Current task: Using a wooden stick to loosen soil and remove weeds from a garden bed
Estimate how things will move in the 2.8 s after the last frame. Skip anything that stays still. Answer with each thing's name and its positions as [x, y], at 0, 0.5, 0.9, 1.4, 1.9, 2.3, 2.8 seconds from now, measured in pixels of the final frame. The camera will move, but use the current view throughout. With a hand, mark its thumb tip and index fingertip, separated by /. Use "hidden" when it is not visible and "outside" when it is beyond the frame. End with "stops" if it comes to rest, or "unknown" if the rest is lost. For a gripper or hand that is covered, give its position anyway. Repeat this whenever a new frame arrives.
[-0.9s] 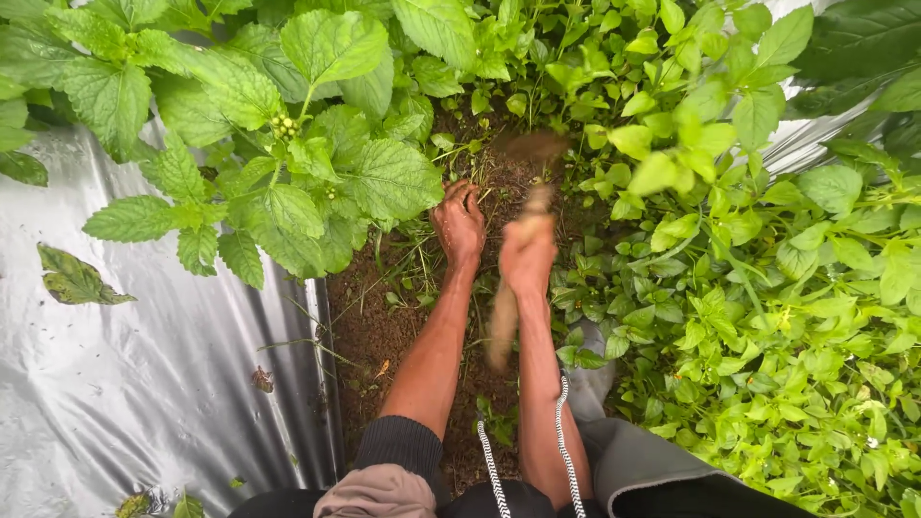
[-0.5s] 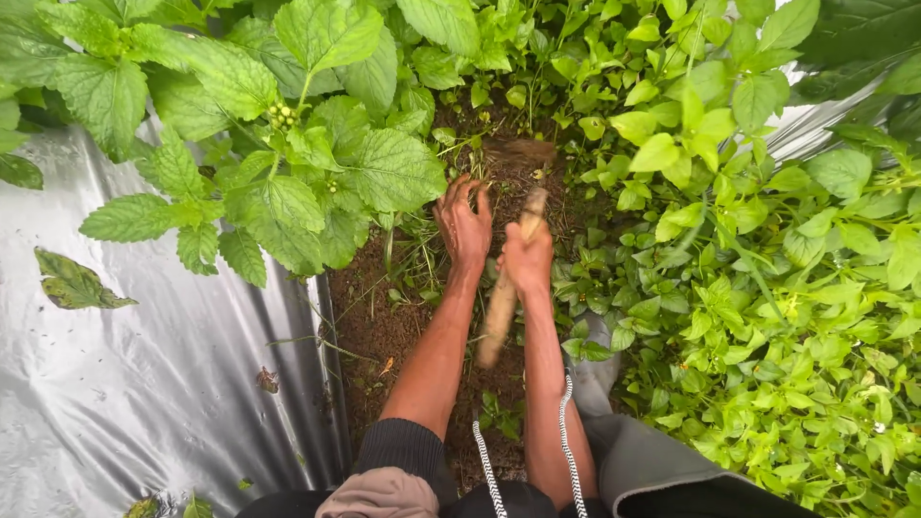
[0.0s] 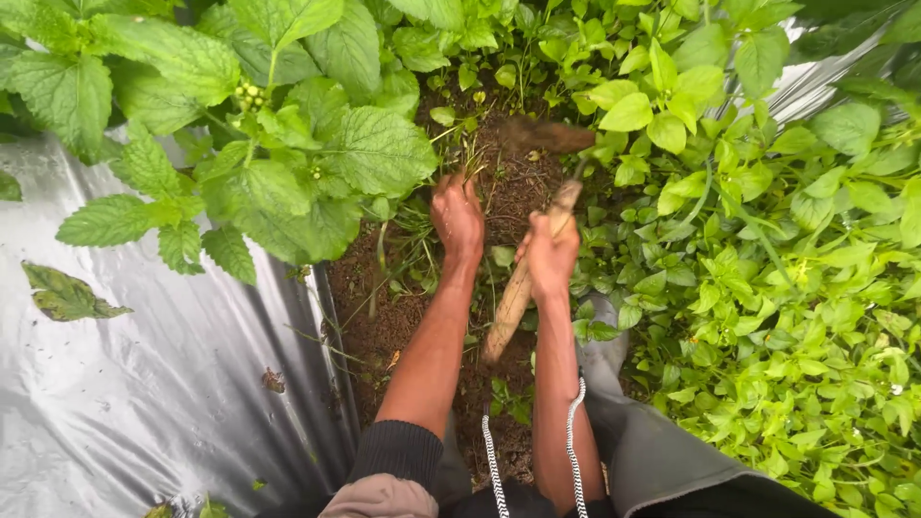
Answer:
small hand hoe with wooden handle: [544, 237] [546, 228] [560, 236] [542, 254] [570, 246] [564, 250] [527, 242]
right hand: [539, 215]/[538, 217] [536, 207]/[535, 214] [549, 216]/[547, 222] [527, 242]/[527, 246] [562, 232]/[559, 239] [549, 235]/[546, 239] [515, 233]/[515, 234]

